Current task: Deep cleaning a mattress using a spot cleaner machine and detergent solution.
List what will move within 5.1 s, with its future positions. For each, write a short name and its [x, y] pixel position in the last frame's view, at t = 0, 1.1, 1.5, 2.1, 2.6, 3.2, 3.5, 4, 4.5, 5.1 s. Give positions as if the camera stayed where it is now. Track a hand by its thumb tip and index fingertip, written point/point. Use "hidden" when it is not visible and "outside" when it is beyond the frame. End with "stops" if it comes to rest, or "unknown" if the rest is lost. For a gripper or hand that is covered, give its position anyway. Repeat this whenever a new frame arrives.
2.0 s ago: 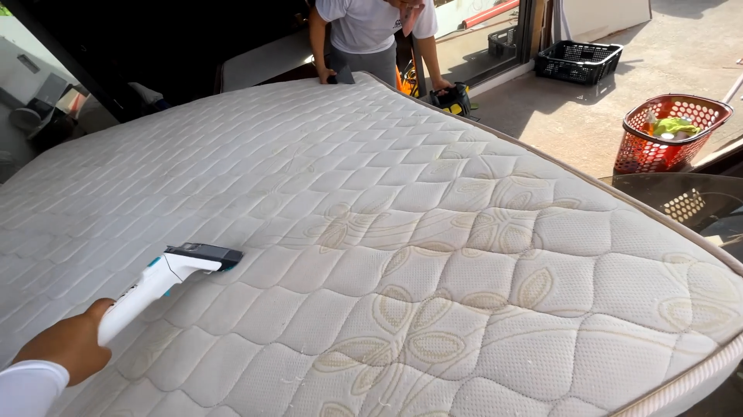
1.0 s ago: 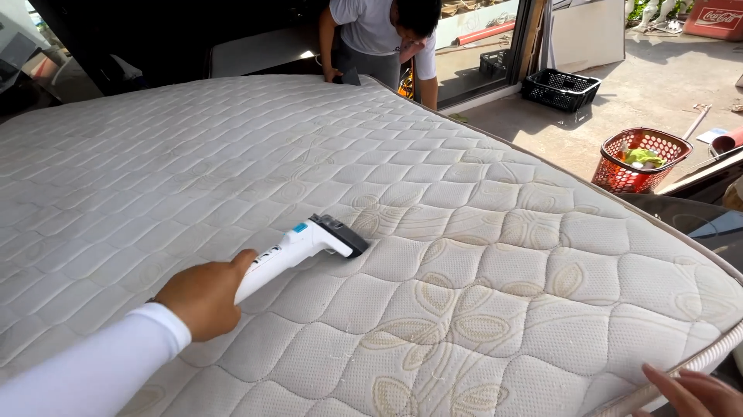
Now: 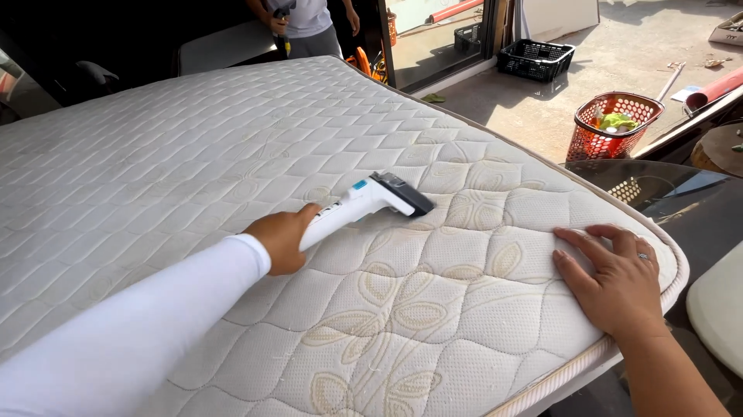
white handheld cleaning nozzle: [362, 197] [432, 168] [270, 259] [336, 239] [467, 177] [284, 291] [275, 296] [454, 221] [353, 279] [427, 224]
gray ribbed hose: hidden hidden hidden [125, 297] [92, 327] [47, 368] [31, 378] [319, 303] [214, 381] [131, 407]
left hand: [295, 254]/[315, 207] [363, 212]/[386, 171] [206, 319]/[234, 268] [268, 301]/[290, 252] [386, 224]/[413, 177] [197, 367]/[230, 304] [231, 362]/[237, 298] [411, 271]/[424, 235] [315, 339]/[324, 311] [369, 268]/[374, 252]
right hand: [560, 259]/[559, 235] [545, 258]/[566, 231] [551, 250]/[570, 224] [552, 252]/[571, 225] [550, 253]/[567, 225] [561, 264]/[575, 237] [569, 262]/[585, 235] [572, 256]/[576, 232] stops

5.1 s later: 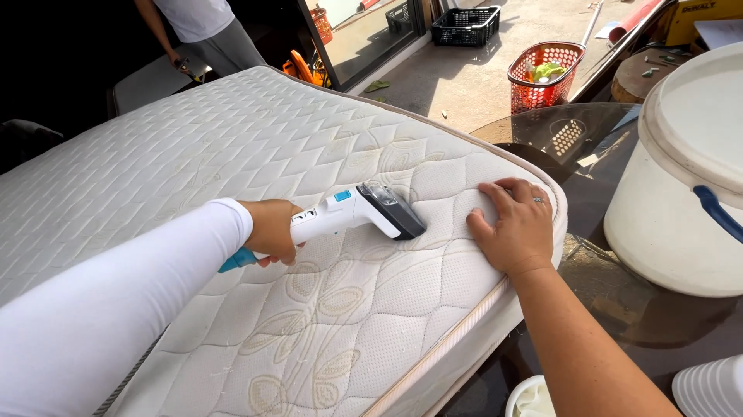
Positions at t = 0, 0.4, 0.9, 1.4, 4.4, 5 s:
white handheld cleaning nozzle: [344, 210] [304, 254] [166, 409] outside [265, 372] [119, 416]
left hand: [293, 263]/[299, 247] [255, 316]/[260, 300] outside outside outside outside
right hand: [477, 212]/[482, 189] [487, 214]/[489, 190] [501, 227]/[505, 208] [424, 269]/[436, 248] [246, 408]/[292, 355] outside

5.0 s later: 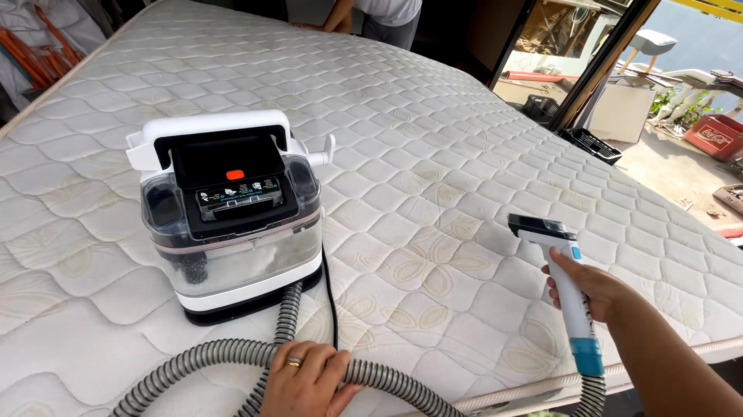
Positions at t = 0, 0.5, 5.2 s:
white handheld cleaning nozzle: [562, 259] [517, 207] [402, 182]
gray ribbed hose: [290, 357] [380, 342] [248, 339]
left hand: [356, 391]/[344, 356] [271, 370]/[268, 355] unknown
right hand: [553, 251]/[546, 273] [509, 207]/[506, 218] [412, 173]/[392, 201]

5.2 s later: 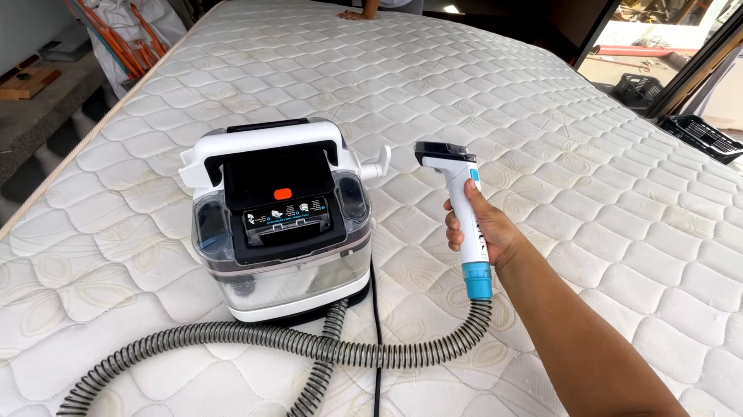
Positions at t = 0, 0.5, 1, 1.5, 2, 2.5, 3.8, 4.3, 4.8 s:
white handheld cleaning nozzle: [462, 188] [479, 185] [465, 113] [517, 168] [479, 126] [459, 113] [441, 208] [453, 174] [463, 149]
portable spot cleaner machine: [282, 220] [282, 220] [282, 220] [298, 213] [208, 210] [162, 244] [176, 201] stops
gray ribbed hose: [302, 344] [295, 350] [302, 338] [364, 325] [373, 280] [349, 254] [262, 307] hidden hidden
right hand: [474, 178]/[450, 207] [491, 179]/[462, 208] [479, 108]/[451, 138] [542, 161]/[496, 186] [501, 117]/[466, 145] [476, 103]/[449, 128] [442, 218]/[424, 222] [571, 303]/[587, 272] [578, 315]/[597, 289]

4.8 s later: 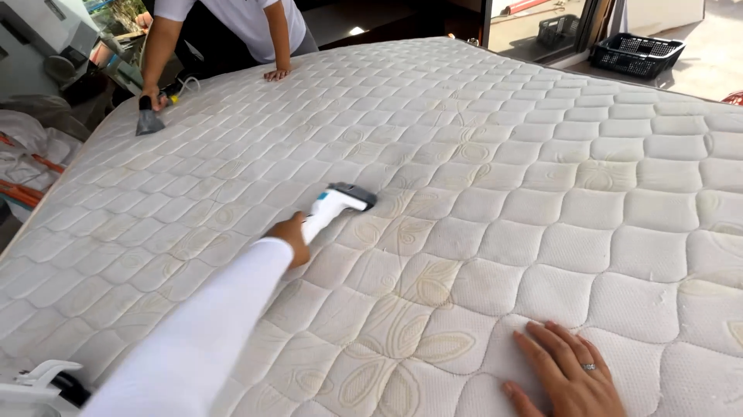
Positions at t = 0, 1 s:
white handheld cleaning nozzle: [326, 208] [221, 287]
left hand: [299, 254]/[301, 217] [188, 331]/[198, 284]
right hand: [506, 382]/[522, 334] [515, 376]/[521, 351]

